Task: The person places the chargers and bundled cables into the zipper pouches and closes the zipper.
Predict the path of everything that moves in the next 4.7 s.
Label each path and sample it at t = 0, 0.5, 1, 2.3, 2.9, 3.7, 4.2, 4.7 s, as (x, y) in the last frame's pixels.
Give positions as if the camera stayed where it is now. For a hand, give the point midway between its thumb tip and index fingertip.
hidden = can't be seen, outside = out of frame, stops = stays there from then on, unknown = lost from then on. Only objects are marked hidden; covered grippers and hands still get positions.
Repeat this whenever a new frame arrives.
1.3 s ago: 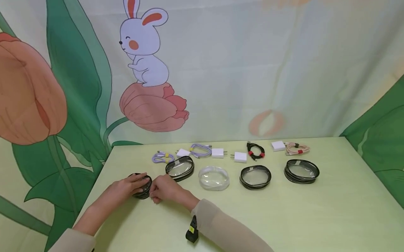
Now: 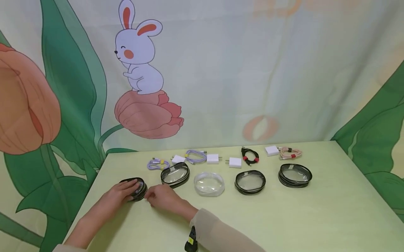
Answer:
black-rimmed clear zipper pouch: (133, 190) (130, 190) (121, 190) stops
black-rimmed clear zipper pouch: (175, 175) (175, 175) (175, 175) (171, 182) (168, 188) (158, 190) stops
left hand: (140, 184) (140, 182) (155, 176) (176, 178) (176, 182) (167, 181) (163, 189) (164, 183)
right hand: (150, 190) (166, 189) (180, 176) (187, 166) (178, 156) (158, 158) stops

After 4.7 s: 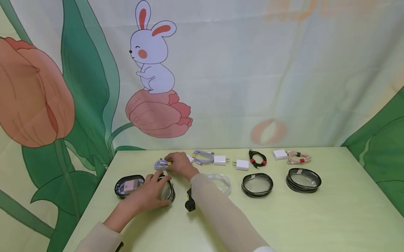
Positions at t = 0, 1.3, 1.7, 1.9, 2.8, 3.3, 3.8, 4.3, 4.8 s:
black-rimmed clear zipper pouch: (163, 190) (171, 178) (173, 179) (174, 179) (174, 179) (170, 179) stops
purple cable with yellow tie: (163, 165) (179, 175) (177, 175) (178, 175) (180, 181) (176, 180) stops
white charger: (189, 159) (189, 159) (189, 159) (189, 159) (189, 159) (185, 159) (176, 163) stops
left hand: (171, 182) (171, 168) (173, 171) (173, 172) (174, 172) (170, 170) stops
right hand: (166, 160) (182, 171) (178, 170) (177, 171) (179, 176) (182, 156) (176, 160) stops

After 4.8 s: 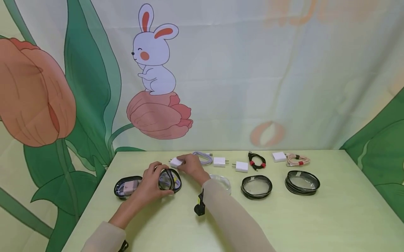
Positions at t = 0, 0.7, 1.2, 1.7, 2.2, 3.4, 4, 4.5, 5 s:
black-rimmed clear zipper pouch: (169, 181) (170, 180) (171, 180) (171, 181) (171, 181) (176, 176) (167, 178) stops
white charger: (176, 162) (175, 163) (176, 176) (177, 178) (176, 179) (179, 174) (168, 177) stops
left hand: (170, 173) (170, 171) (171, 171) (172, 170) (179, 174) (176, 170) (164, 171) (170, 173) (169, 174)
right hand: (176, 159) (174, 159) (173, 169) (175, 172) (182, 165) (185, 166) (183, 170) (177, 176) (178, 173)

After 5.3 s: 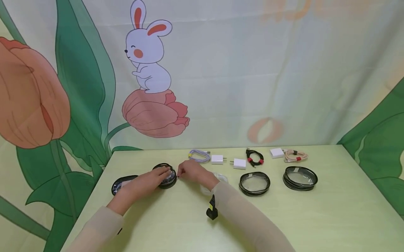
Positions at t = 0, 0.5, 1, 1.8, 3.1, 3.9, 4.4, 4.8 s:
black-rimmed clear zipper pouch: (165, 176) (165, 177) (167, 177) (168, 179) (172, 180) (173, 178) (172, 177) (171, 175)
left hand: (167, 174) (169, 175) (172, 174) (171, 177) (171, 176) (172, 172) (176, 175) (176, 171)
right hand: (178, 171) (177, 173) (181, 171) (180, 175) (184, 173) (184, 177) (186, 173) (181, 175)

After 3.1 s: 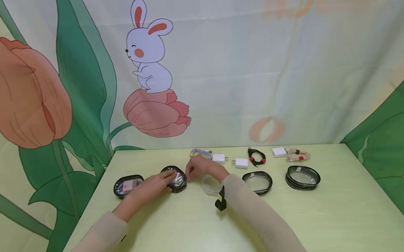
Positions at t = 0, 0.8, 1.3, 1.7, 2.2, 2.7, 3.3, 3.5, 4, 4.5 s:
black-rimmed clear zipper pouch: (174, 179) (174, 178) (174, 177) (173, 175) (172, 173) (170, 175) (165, 179) stops
left hand: (173, 175) (173, 172) (178, 174) (178, 170) (174, 171) (173, 172) (168, 175) (168, 176) (181, 177) (199, 179)
right hand: (186, 173) (186, 177) (188, 172) (182, 174) (183, 173) (182, 173) (191, 167) (196, 165) (210, 165) (221, 163)

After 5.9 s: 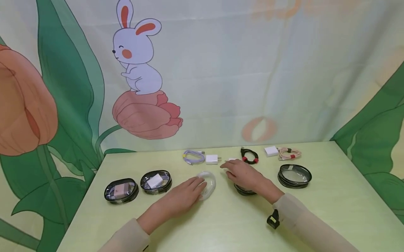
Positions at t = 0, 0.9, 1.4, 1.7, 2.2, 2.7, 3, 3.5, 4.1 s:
white-rimmed clear zipper pouch: (203, 185) (197, 186) (197, 186) (195, 184) (191, 183) stops
left hand: (200, 183) (198, 184) (202, 181) (200, 179) (195, 176) (193, 175) stops
right hand: (217, 165) (215, 167) (215, 165) (211, 163) (198, 154) (191, 154) (191, 154) (191, 154) (191, 149)

